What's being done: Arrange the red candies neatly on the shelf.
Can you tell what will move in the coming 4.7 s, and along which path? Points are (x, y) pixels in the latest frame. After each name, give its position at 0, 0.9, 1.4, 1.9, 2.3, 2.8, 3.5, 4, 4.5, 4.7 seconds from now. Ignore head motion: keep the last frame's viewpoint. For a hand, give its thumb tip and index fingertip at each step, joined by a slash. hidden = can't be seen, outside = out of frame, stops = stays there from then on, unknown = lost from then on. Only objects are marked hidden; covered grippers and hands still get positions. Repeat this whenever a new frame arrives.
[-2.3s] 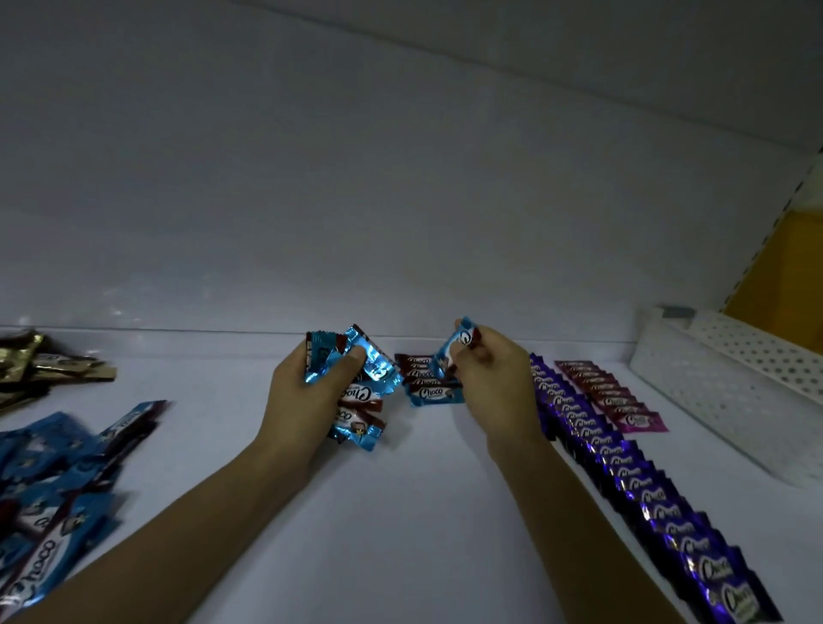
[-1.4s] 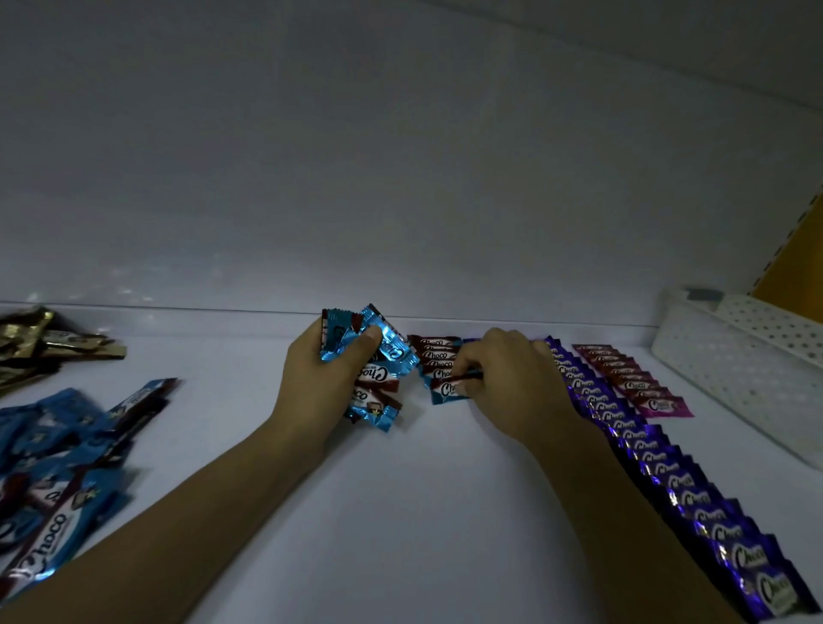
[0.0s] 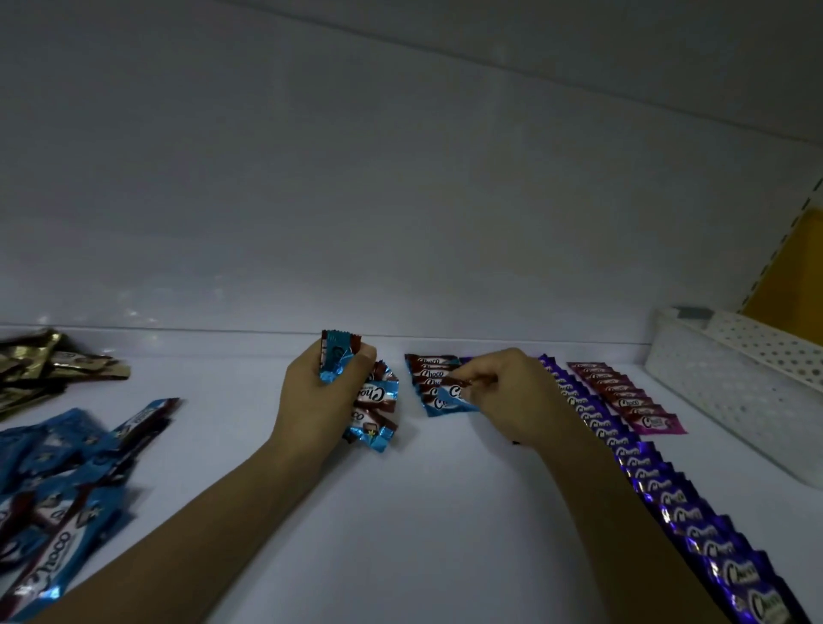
small bunch of blue Choco candies: (363, 391) (362, 393) (338, 365) (347, 375) (356, 379) (365, 381) (370, 386) (349, 373) (372, 385) (375, 386)
blue Choco candy packet: (455, 398) (446, 413) (449, 412) (451, 412) (453, 412) (453, 412) hidden hidden hidden hidden
blue Choco candy packet: hidden hidden hidden (375, 385) (443, 345) (471, 366) (450, 420) (452, 420) (455, 420) hidden
blue Choco candy packet: hidden hidden hidden hidden hidden hidden hidden (403, 383) (433, 389) (463, 438)
left hand: (368, 347)/(366, 352) (366, 349)/(366, 351) (349, 337)/(358, 349) (366, 352)/(368, 351) (367, 354)/(369, 353) (373, 358)/(375, 354) (376, 356)/(379, 353) (360, 348)/(368, 344) (383, 361)/(389, 361) (386, 360)/(390, 357)
right hand: (462, 385)/(447, 375) (446, 395)/(437, 390) (340, 425)/(364, 381) (374, 379)/(379, 376) (461, 336)/(458, 329) (475, 356)/(460, 336) (443, 392)/(437, 386) (417, 388)/(413, 384) (440, 387)/(434, 377) (460, 416)/(459, 413)

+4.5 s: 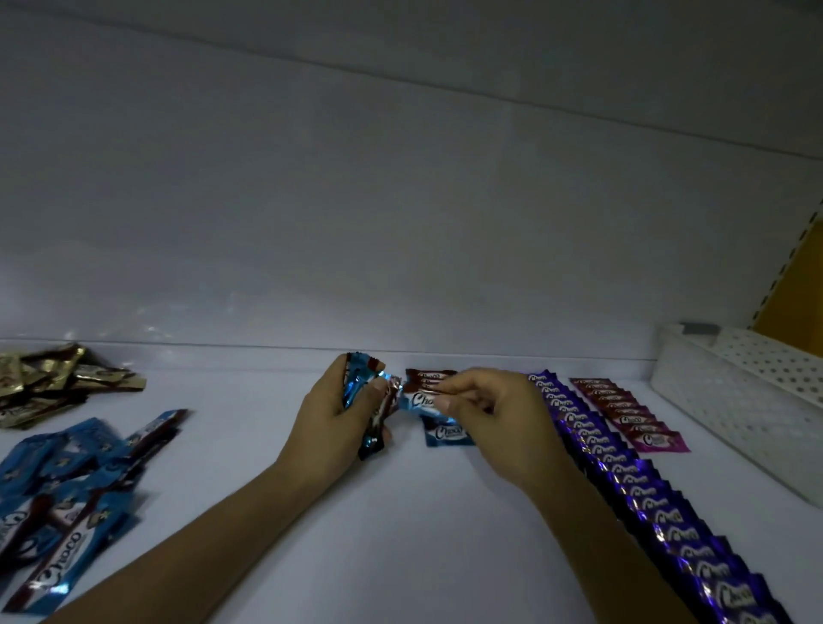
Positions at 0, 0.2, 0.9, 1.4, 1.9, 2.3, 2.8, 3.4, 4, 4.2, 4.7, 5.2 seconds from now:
small bunch of blue Choco candies: (368, 399) (371, 400) (381, 406) (376, 404) (378, 416) (366, 407) (366, 408) (378, 415) (368, 410) (369, 412) (370, 411) (381, 402)
blue Choco candy packet: (427, 403) (458, 452) (448, 450) hidden hidden hidden hidden hidden hidden hidden hidden hidden
blue Choco candy packet: hidden hidden hidden (399, 412) (431, 383) (480, 413) (460, 453) (453, 451) hidden hidden hidden hidden
blue Choco candy packet: hidden hidden hidden hidden hidden (406, 382) (406, 382) (431, 393) (472, 442) (468, 460) stops
left hand: (379, 376)/(385, 375) (381, 375)/(386, 371) (403, 388)/(407, 373) (395, 383)/(408, 371) (417, 418)/(410, 404) (397, 394)/(396, 385) (401, 396)/(398, 385) (415, 406)/(416, 406) (395, 384)/(399, 388) (396, 384)/(400, 387) (395, 386)/(399, 386) (404, 401)/(408, 400)
right hand: (434, 402)/(428, 391) (455, 430)/(453, 427) (442, 434)/(446, 419) (407, 401)/(405, 395) (430, 380)/(429, 391) (478, 399)/(482, 395) (457, 429)/(458, 430) (434, 382)/(426, 385) (467, 425)/(460, 417) (456, 441)/(457, 440) (453, 438)/(450, 421) (438, 417)/(442, 405)

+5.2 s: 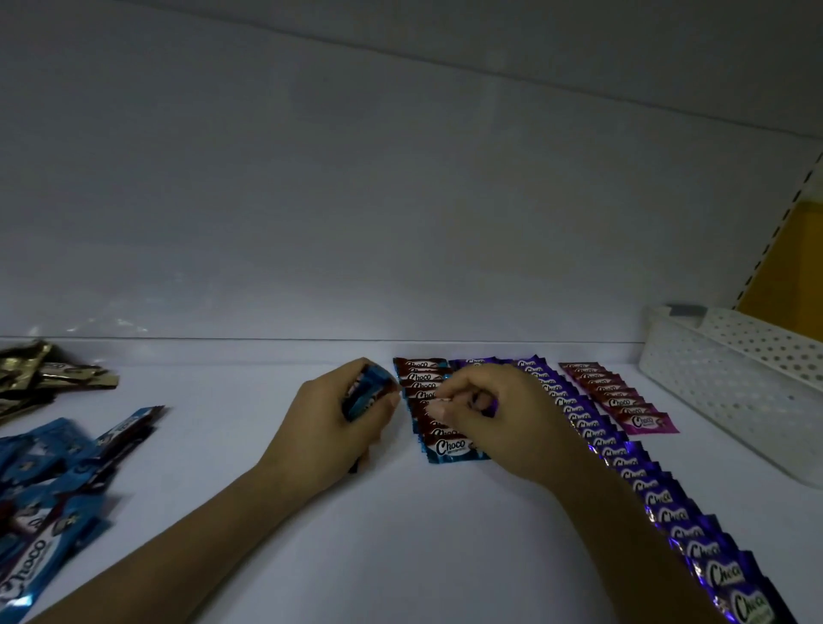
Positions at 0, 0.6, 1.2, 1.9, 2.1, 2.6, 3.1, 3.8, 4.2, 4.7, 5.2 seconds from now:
small bunch of blue Choco candies: (366, 392) (380, 402) (361, 412) (362, 396) (358, 394) (362, 405) (364, 404) hidden hidden hidden hidden
blue Choco candy packet: hidden (398, 407) (415, 373) (441, 364) (457, 455) (459, 464) (449, 464) (449, 464) (449, 464) hidden hidden
blue Choco candy packet: hidden hidden hidden (394, 367) (384, 367) (399, 375) (412, 383) (397, 361) (474, 423) (457, 474) (461, 477)
blue Choco candy packet: hidden hidden hidden hidden hidden hidden hidden (374, 398) (390, 403) (377, 396) (424, 432)
left hand: (390, 390)/(394, 389) (428, 415)/(424, 387) (381, 356)/(393, 371) (399, 383)/(395, 381) (390, 383)/(387, 378) (403, 394)/(395, 386) (415, 403)/(397, 397) (393, 391)/(380, 389) (399, 409)/(401, 397) (388, 391)/(371, 403) (424, 447)/(406, 436)
right hand: (425, 406)/(430, 394) (422, 377)/(416, 375) (431, 378)/(431, 375) (443, 374)/(438, 368) (450, 440)/(446, 430) (449, 444)/(452, 444) (430, 378)/(420, 382) (399, 373)/(386, 374) (471, 403)/(460, 399) (457, 438)/(450, 441) (431, 441)/(437, 439)

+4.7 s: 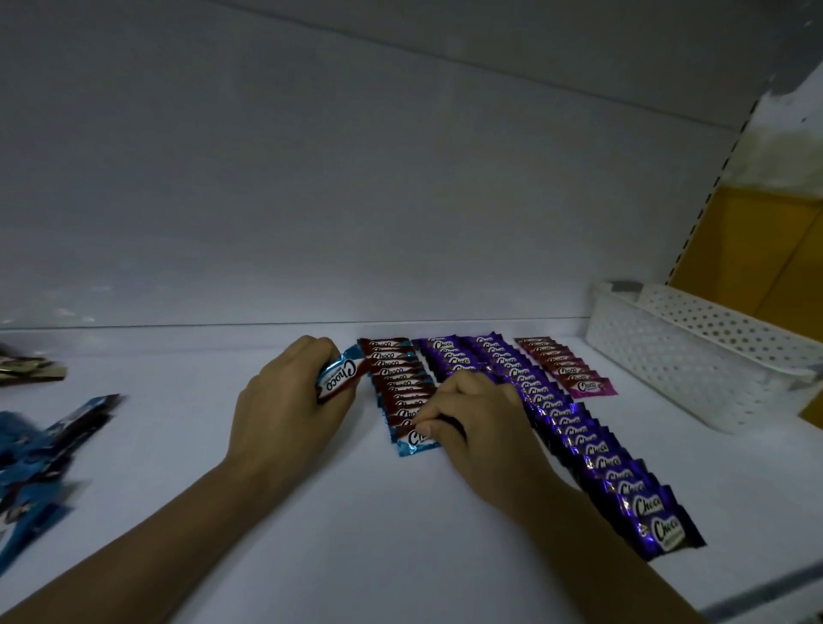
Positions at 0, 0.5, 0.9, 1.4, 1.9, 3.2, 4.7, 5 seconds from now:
blue Choco candy packet: (341, 372) (387, 402) (429, 359) (447, 381) (421, 454) (434, 449) hidden hidden
blue Choco candy packet: hidden hidden hidden (356, 393) (341, 418) (432, 375) (435, 455) (435, 457)
left hand: (352, 367)/(335, 380) (387, 417)/(369, 407) (418, 386)/(418, 428) (399, 374)/(396, 403) (396, 438)/(361, 425) (397, 375)/(403, 374) (412, 473)/(393, 364) (413, 479)/(392, 363)
right hand: (418, 407)/(412, 411) (393, 410)/(399, 407) (437, 380)/(428, 376) (454, 378)/(446, 369) (415, 439)/(409, 431) (443, 381)/(434, 386) (446, 455)/(456, 436) (446, 453)/(461, 428)

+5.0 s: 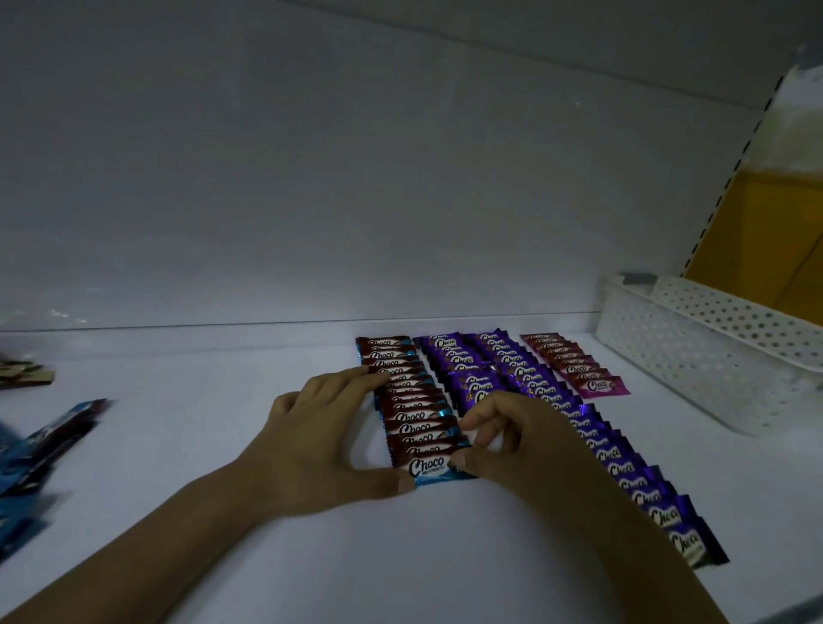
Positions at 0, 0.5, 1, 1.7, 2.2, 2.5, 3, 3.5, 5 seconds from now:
blue Choco candy packet: (432, 467) (423, 481) (423, 481) (423, 481) (423, 481) (423, 481) (423, 481) hidden hidden
large bunch of blue Choco candies: (28, 473) (28, 473) outside (81, 455) (106, 452) (66, 406) (65, 371) (315, 429) (281, 410)
blue Choco candy packet: hidden hidden hidden hidden hidden hidden (112, 379) (426, 468) hidden
blue Choco candy packet: hidden hidden hidden hidden hidden hidden (99, 458) (284, 548) (311, 552)
left hand: (410, 489)/(390, 363) (368, 423)/(343, 324) outside (136, 470)/(89, 360) (131, 455)/(128, 400) (114, 392)/(92, 383) (105, 315)/(90, 326) (346, 399)/(340, 416) (310, 373)/(307, 384)
right hand: (446, 458)/(462, 432) (354, 369)/(354, 349) (51, 450)/(40, 410) (124, 420)/(80, 417) (170, 404)/(124, 420) (194, 390)/(144, 389) (64, 333)/(67, 368) (457, 467)/(443, 497) (343, 536)/(325, 499)

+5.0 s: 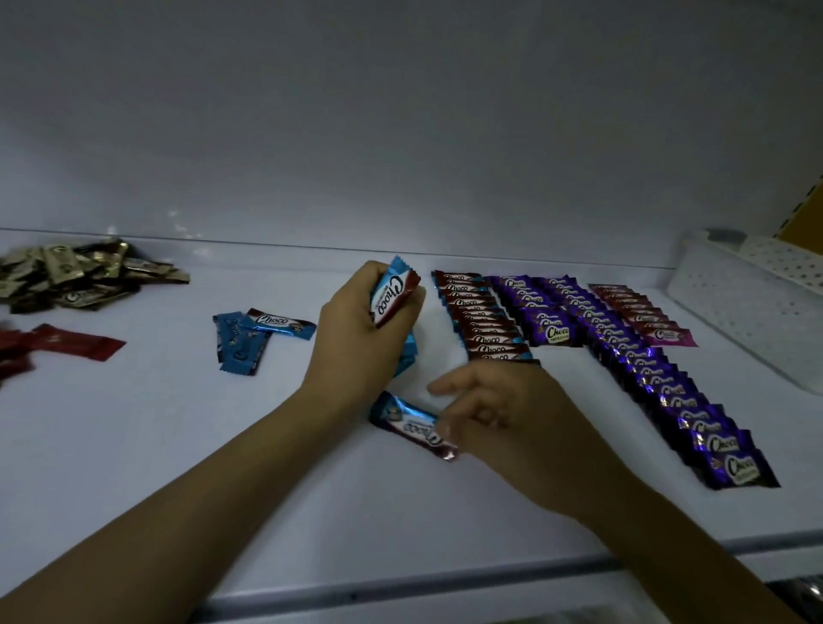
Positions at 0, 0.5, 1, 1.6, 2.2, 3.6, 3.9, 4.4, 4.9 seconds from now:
large bunch of blue Choco candies: (395, 313) (443, 357) (445, 358) (446, 358) (414, 319) (439, 355) (444, 383) (453, 394) (424, 344)
blue Choco candy packet: (414, 426) (492, 465) (512, 453) (528, 414) (529, 409) (529, 409) (529, 409) (529, 409) hidden
blue Choco candy packet: hidden hidden hidden hidden hidden (494, 353) (505, 356) (539, 435) (531, 419)
left hand: (418, 285)/(414, 295) (475, 352)/(468, 344) (481, 355)/(469, 348) (481, 355)/(475, 346) (439, 296)/(436, 306) (478, 357)/(474, 353) (465, 366)/(470, 362) (471, 369)/(477, 357) (446, 342)/(445, 319)
right hand: (440, 417)/(425, 389) (479, 470)/(473, 421) (495, 475)/(496, 446) (513, 415)/(508, 383) (401, 392)/(426, 379) (516, 352)/(513, 345) (507, 371)/(510, 334) (537, 422)/(530, 414) (521, 406)/(524, 397)

